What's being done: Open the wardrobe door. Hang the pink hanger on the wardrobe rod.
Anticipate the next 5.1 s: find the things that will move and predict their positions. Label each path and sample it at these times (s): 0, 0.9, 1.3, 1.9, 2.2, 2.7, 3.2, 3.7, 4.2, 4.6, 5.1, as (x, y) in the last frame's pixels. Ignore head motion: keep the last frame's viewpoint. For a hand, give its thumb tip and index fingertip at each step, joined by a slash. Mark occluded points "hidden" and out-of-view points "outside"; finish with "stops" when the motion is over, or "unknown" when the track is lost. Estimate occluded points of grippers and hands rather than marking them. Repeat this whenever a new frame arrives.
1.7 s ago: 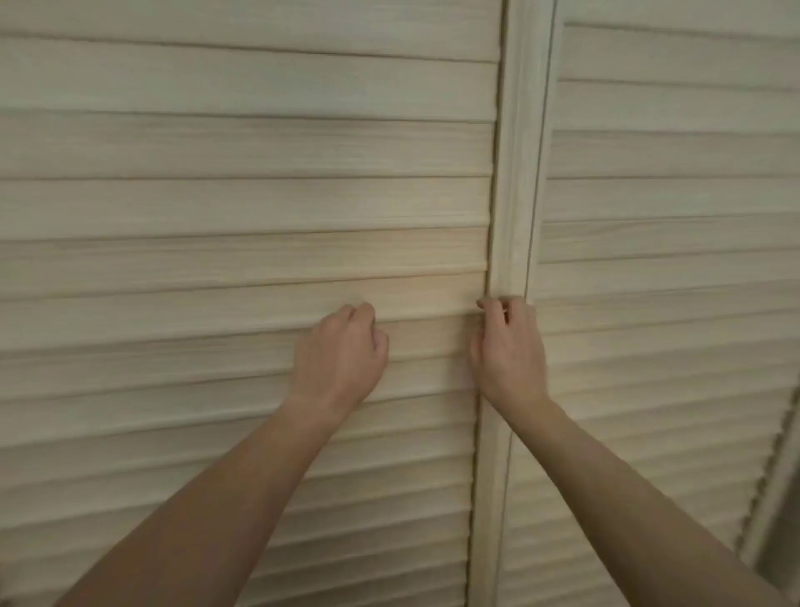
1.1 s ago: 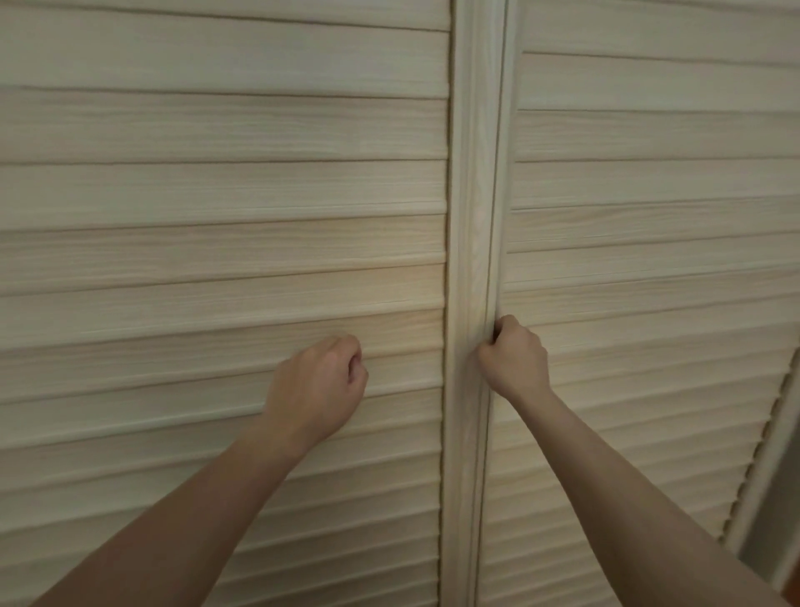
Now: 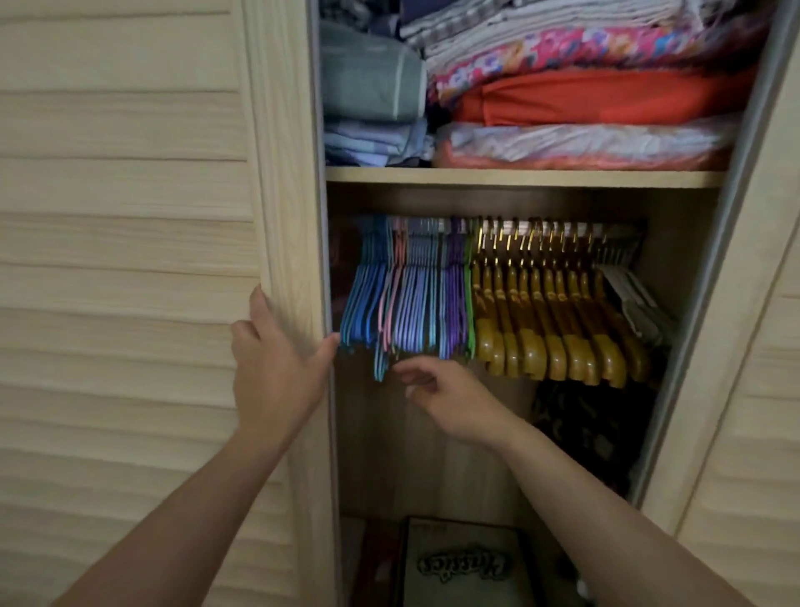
louvered wooden sliding door: (162, 300) outside outside (45, 239) stops
bunch of pink hangers: hidden (298, 286) (298, 286) (298, 286) (295, 277) (312, 282) (357, 283) (339, 282) stops
thin pale pink hanger: hidden (279, 267) (279, 267) (279, 267) (274, 272) (298, 271) (347, 269) (331, 274) (331, 274) (331, 274) (295, 269)
left hand: (339, 333)/(259, 286) (155, 323)/(70, 291) (153, 324)/(65, 292) (283, 301)/(247, 273) (284, 288)/(259, 272) (304, 324)/(313, 294) (349, 335)/(363, 298) (318, 297)/(305, 287) (144, 285)/(142, 277) (147, 291)/(143, 286) (146, 291)/(142, 285)
right hand: (408, 387)/(394, 364) (361, 368)/(346, 359) (374, 372)/(362, 367) (308, 305)/(289, 298) (309, 305)/(288, 299) (330, 299)/(315, 298) (410, 298)/(393, 298) (346, 300)/(333, 301) (317, 352)/(320, 331) (302, 348)/(309, 339) (294, 327)/(299, 327)

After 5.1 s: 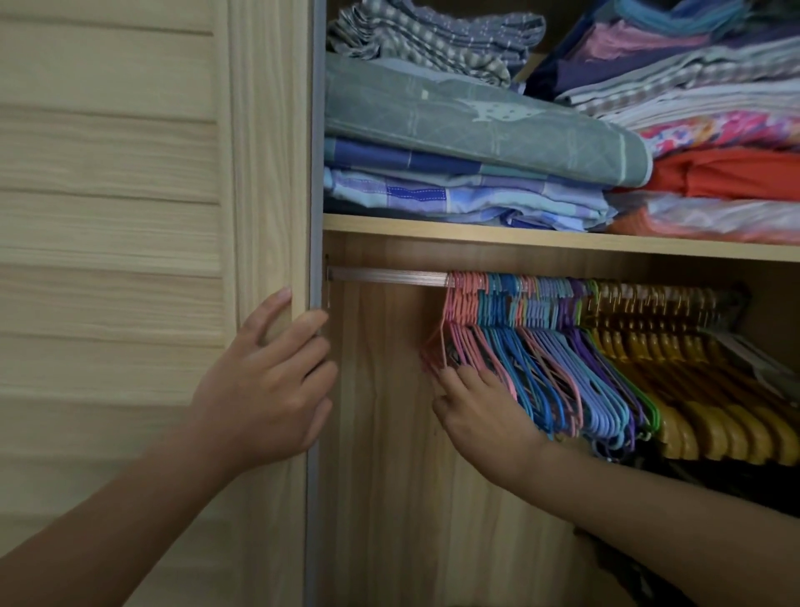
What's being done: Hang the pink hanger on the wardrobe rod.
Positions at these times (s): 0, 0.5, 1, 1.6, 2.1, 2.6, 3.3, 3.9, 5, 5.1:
thin pale pink hanger: (442, 338) (439, 338) (341, 344) (327, 323) stops
pink plastic hanger: hidden hidden hidden hidden hidden hidden hidden (495, 358) outside outside
left hand: (319, 377)/(306, 368) (328, 306)/(256, 221) (319, 305)/(277, 232) (314, 306)/(273, 241) (314, 309)/(272, 244) (312, 309)/(273, 245) (313, 308)/(272, 246) (312, 309)/(271, 247) (318, 532)/(300, 470) outside/(349, 569)
right hand: (460, 412)/(460, 410) (440, 396)/(437, 357) (335, 389)/(335, 359) (463, 428)/(459, 425) (481, 405)/(488, 395) (481, 422)/(482, 401) (521, 406)/(530, 388) (528, 394)/(524, 403) (529, 604)/(517, 591) outside

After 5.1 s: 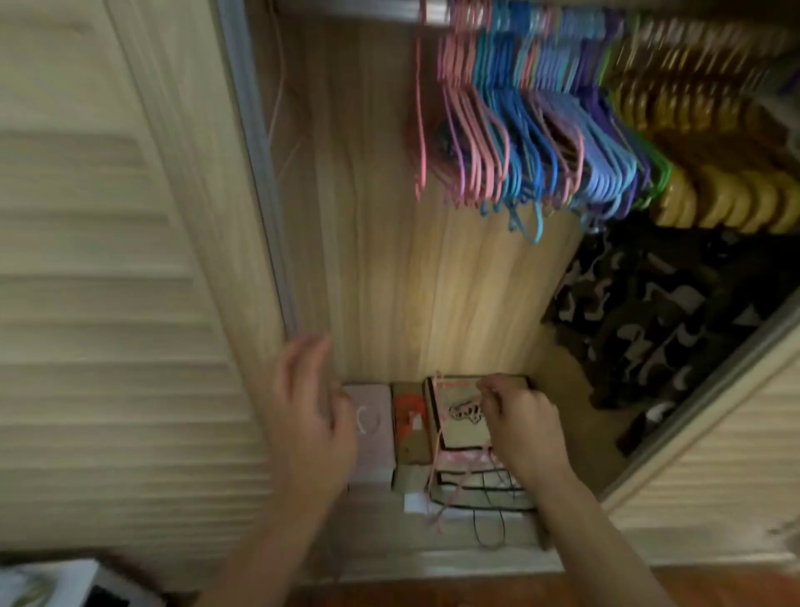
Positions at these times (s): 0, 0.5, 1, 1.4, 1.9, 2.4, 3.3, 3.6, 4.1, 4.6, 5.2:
pink plastic hanger: (460, 451) (430, 505) (374, 474) (406, 414) (386, 195) (362, 82) (334, 131) stops
pink plastic hanger: hidden hidden hidden hidden hidden hidden hidden (514, 71) (491, 21) (465, 237) (473, 486)
left hand: (330, 374)/(325, 321) (348, 575)/(344, 592) (399, 501)/(405, 497) (437, 439)/(441, 446) (245, 118)/(174, 15) outside (234, 33)/outside (242, 64)/outside (238, 64)/outside (230, 50)/outside (396, 471)/(383, 425)
right hand: (488, 386)/(479, 382) (540, 408)/(524, 411) (447, 472)/(438, 474) (424, 467)/(408, 470) (409, 253)/(378, 275) (363, 112)/(347, 135) (505, 210)/(500, 190) (524, 163)/(526, 169) (523, 57)/(529, 72) (522, 186)/(541, 199) (509, 377)/(506, 406)

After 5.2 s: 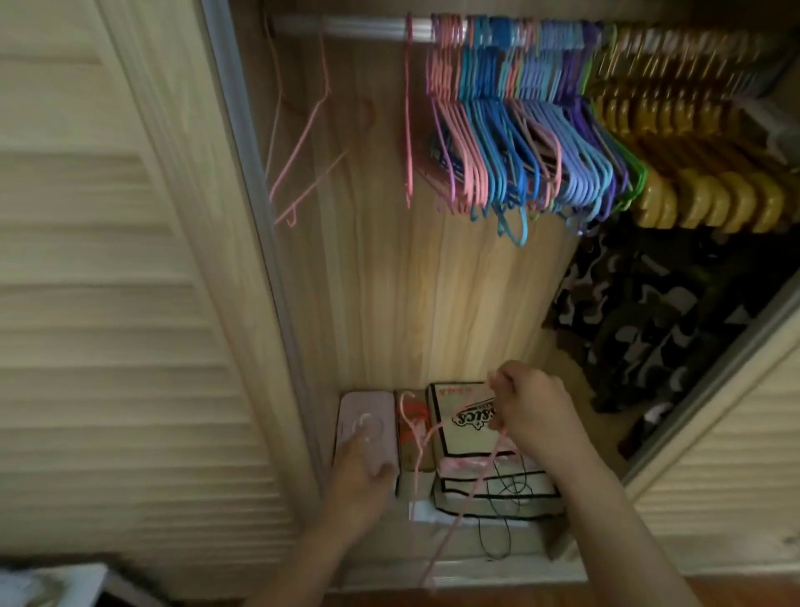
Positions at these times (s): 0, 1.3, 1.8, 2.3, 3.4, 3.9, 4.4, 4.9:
pink plastic hanger: (452, 469) (396, 350) (369, 223) (369, 92) (332, 142) stops
pink plastic hanger: hidden hidden hidden hidden (532, 70) (529, 52) (495, 222) (473, 408)
left hand: (390, 465)/(378, 420) (400, 328)/(395, 335) (226, 102)/outside outside (293, 77)/(297, 46) (287, 81)/(278, 83) (278, 80)/(266, 86) (369, 341)/(373, 337)
right hand: (495, 370)/(493, 398) (425, 395)/(403, 408) (389, 276)/(371, 285) (367, 126)/(361, 127) (555, 149)/(563, 168) (556, 64)/(565, 80) (559, 174)/(575, 185) (524, 330)/(526, 346)

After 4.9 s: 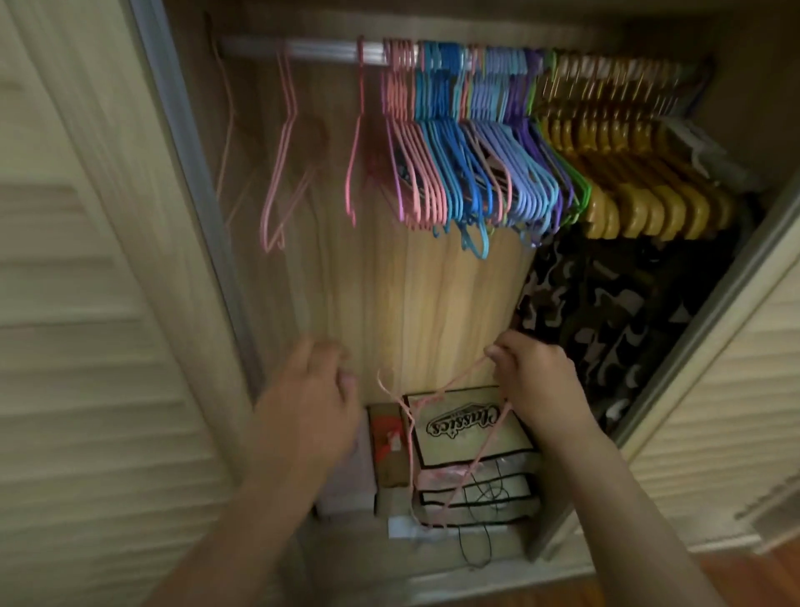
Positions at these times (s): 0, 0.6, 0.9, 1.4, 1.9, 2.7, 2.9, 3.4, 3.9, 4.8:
pink plastic hanger: (444, 432) (387, 478) (361, 444) (380, 356) (337, 195) (327, 153) (316, 157) (295, 182) stops
pink plastic hanger: hidden hidden hidden hidden hidden hidden hidden hidden (491, 152) (471, 214)
left hand: (337, 366)/(340, 361) (347, 517)/(358, 546) (393, 440)/(397, 443) (367, 351)/(381, 350) (144, 10)/outside outside outside (201, 109)/outside (232, 89)/(228, 105) (221, 108)/(219, 123)
right hand: (490, 344)/(493, 360) (500, 404)/(508, 402) (404, 452)/(389, 457) (404, 402)/(384, 427) (341, 245)/(325, 264) (319, 188)/(324, 182) (305, 186)/(310, 184) (422, 295)/(414, 283) (517, 194)/(531, 190) (505, 149)/(516, 176)

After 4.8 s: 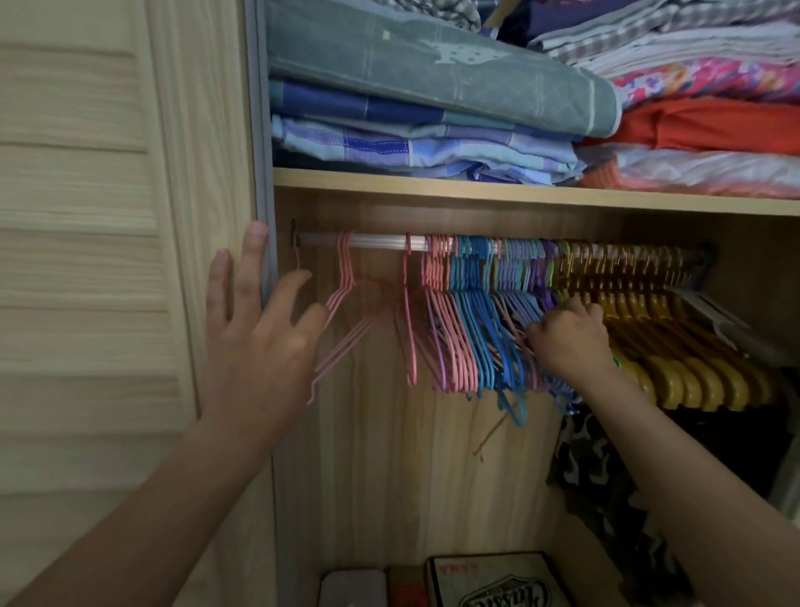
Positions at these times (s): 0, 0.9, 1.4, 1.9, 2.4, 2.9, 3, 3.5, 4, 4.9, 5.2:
pink plastic hanger: (506, 382) outside outside (403, 606) (390, 429) (383, 288) (378, 288) (370, 325) (384, 328) stops
pink plastic hanger: hidden hidden hidden hidden hidden hidden hidden hidden hidden (448, 318) (439, 305)
left hand: (304, 314)/(300, 324) outside outside (430, 585)/outside (299, 395)/(293, 350) (268, 250)/(214, 148) (264, 247)/(210, 145) (262, 279)/(221, 173) (268, 308)/(274, 214) (268, 312)/(281, 237) (267, 310)/(280, 238)
right hand: (534, 327)/(547, 349) (551, 567)/outside outside outside (406, 485)/(391, 516) (383, 330)/(365, 347) (376, 318)/(363, 332) (352, 370)/(362, 353) (476, 439)/(466, 430) (469, 337)/(462, 340) (461, 298)/(458, 305)

